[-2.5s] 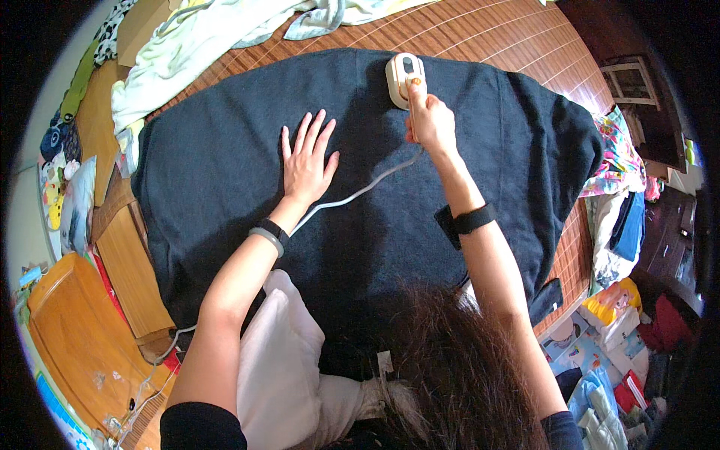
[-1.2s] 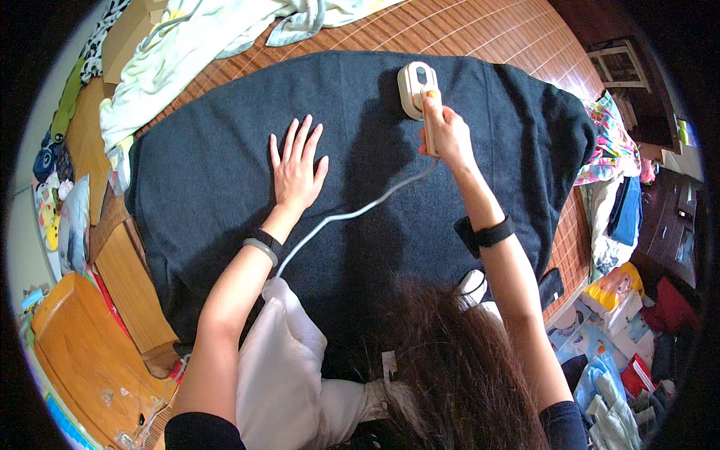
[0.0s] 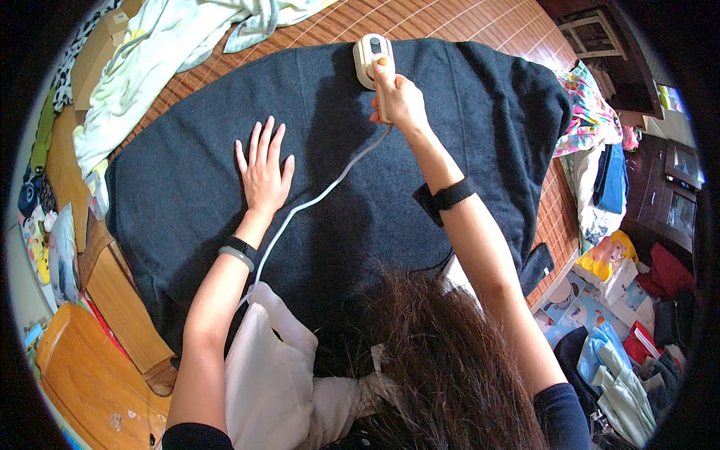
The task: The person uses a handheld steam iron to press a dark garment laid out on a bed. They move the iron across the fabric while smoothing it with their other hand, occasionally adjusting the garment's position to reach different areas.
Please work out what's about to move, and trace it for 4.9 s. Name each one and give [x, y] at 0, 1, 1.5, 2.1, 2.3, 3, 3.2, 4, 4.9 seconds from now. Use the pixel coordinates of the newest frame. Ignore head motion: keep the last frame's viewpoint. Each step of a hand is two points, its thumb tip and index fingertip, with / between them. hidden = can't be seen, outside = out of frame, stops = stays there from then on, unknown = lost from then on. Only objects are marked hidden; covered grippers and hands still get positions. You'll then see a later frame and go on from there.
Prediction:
cream handheld steam iron: [378, 71] [380, 70] [389, 68] [389, 68] [389, 68] [385, 70] [386, 69] [384, 69] [426, 190]
right hand: [377, 63]/[375, 92] [377, 66]/[379, 90] [392, 65]/[388, 85] [393, 65]/[390, 88] [392, 64]/[389, 86] [391, 67]/[386, 89] [391, 65]/[386, 88] [389, 58]/[387, 86] [443, 198]/[432, 216]

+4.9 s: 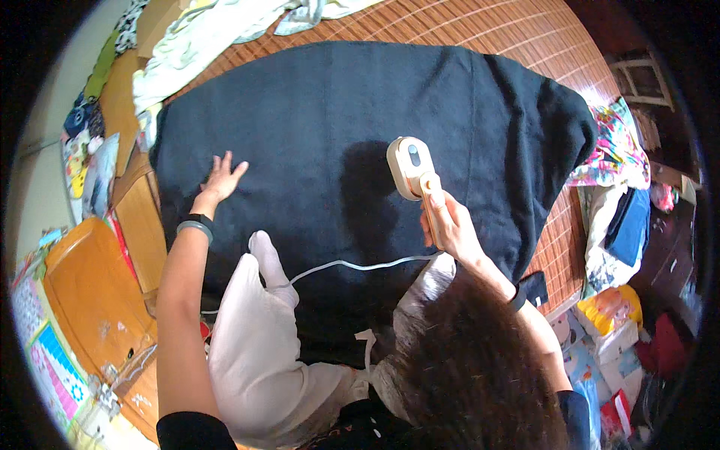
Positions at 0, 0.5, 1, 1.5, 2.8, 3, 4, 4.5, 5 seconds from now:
cream handheld steam iron: [421, 182] [432, 156] [450, 163] [437, 160] [488, 233] [481, 193] [480, 127] [421, 78] [439, 100]
left hand: [248, 166]/[226, 151] [264, 218]/[244, 200] [275, 213]/[246, 207] [250, 198]/[223, 191] [306, 219]/[316, 177] [286, 219]/[291, 177] [283, 218]/[284, 174] [280, 216]/[279, 169] [297, 224]/[290, 179]
right hand: [433, 192]/[423, 208] [442, 165]/[426, 178] [459, 166]/[442, 179] [449, 172]/[438, 182] [489, 240]/[479, 254] [484, 202]/[477, 217] [471, 129]/[482, 154] [423, 89]/[433, 120] [446, 96]/[429, 105]

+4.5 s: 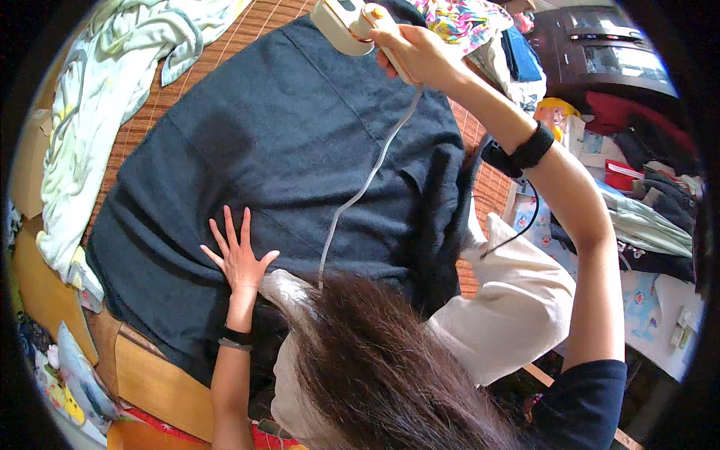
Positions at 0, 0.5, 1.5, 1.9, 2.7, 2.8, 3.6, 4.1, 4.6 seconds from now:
cream handheld steam iron: [358, 28] [367, 43] [422, 99] [418, 110] [406, 133] [403, 135] [397, 139] [378, 161] [341, 160]
left hand: [277, 252]/[246, 208] [299, 242]/[264, 207] [283, 249]/[229, 257] [278, 271]/[251, 297] [291, 329]/[277, 327] [304, 328]/[287, 328] [338, 335]/[321, 322] [326, 344]/[310, 336] [326, 229]/[329, 232]
right hand: [370, 32]/[378, 56] [373, 37]/[360, 52] [430, 111]/[423, 120] [427, 123]/[419, 131] [411, 146]/[407, 153] [410, 148]/[404, 155] [406, 153]/[396, 161] [388, 183]/[378, 185] [358, 203]/[341, 186]

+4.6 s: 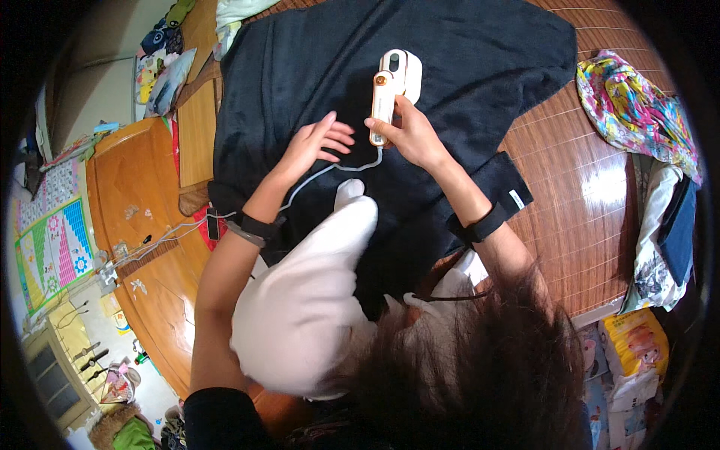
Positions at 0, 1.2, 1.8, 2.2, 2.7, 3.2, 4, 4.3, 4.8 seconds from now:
cream handheld steam iron: [391, 88] [345, 67] [343, 77] [363, 68] [374, 72] stops
dark wool garment: [366, 124] [387, 136] [377, 134] [381, 133] [400, 136] [407, 134] [416, 128] stops
left hand: [333, 118]/[348, 133] [337, 72]/[328, 90] [337, 81]/[334, 93] [360, 74]/[355, 84] [374, 80]/[365, 85] [380, 81]/[371, 85] [377, 79]/[369, 82] stops
right hand: [366, 122]/[381, 110] [475, 223]/[475, 219] [432, 214]/[430, 200] [579, 283]/[572, 292] [496, 281]/[514, 263] [511, 298]/[519, 288] [624, 217]/[626, 230] [631, 278]/[636, 284] [619, 358]/[627, 345]

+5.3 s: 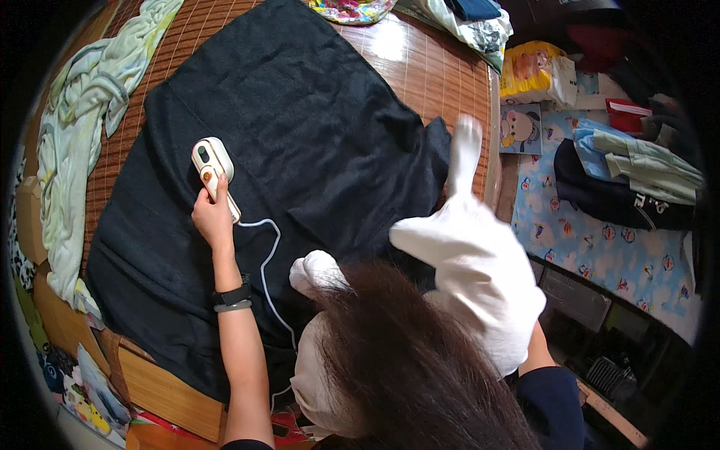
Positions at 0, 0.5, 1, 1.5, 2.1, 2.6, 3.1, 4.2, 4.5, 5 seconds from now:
cream handheld steam iron: [213, 172] [214, 173] [213, 172] [214, 171] [215, 170] [213, 172] [214, 177] [276, 116] [309, 149] [330, 207]
left hand: [223, 175]/[218, 187] [224, 173]/[220, 186] [224, 172]/[219, 186] [226, 170]/[221, 184] [229, 169]/[224, 184] [239, 175]/[219, 194] [320, 332]/[321, 332] [371, 363]/[373, 373] [208, 220]/[205, 222] [221, 162]/[197, 145]
right hand: [456, 244]/[454, 242] [426, 212]/[425, 210] [427, 212]/[425, 210] [436, 214]/[434, 211] [423, 192]/[422, 190] [437, 164]/[433, 162] [242, 186]/[237, 200] [294, 151]/[282, 153] [344, 179]/[336, 180] [379, 222]/[368, 221]

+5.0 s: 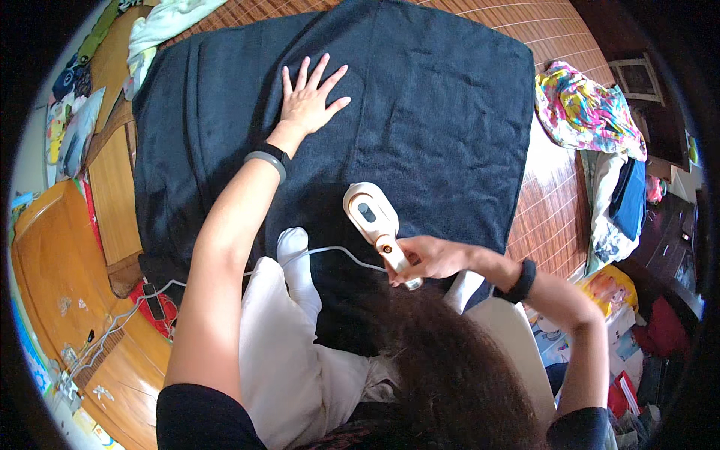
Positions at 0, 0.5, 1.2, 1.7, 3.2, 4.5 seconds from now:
cream handheld steam iron: [379, 231] [382, 213] [390, 122] [391, 105] [396, 32] [458, 131]
left hand: [346, 98]/[345, 66] [330, 86]/[332, 58] [324, 88]/[329, 64] [323, 90]/[329, 65] [330, 93]/[331, 66] [399, 72]/[402, 45]
right hand: [396, 281]/[390, 269] [381, 244]/[386, 247] [383, 141]/[388, 149] [386, 122]/[400, 118] [389, 32]/[412, 14] [447, 141]/[468, 124]

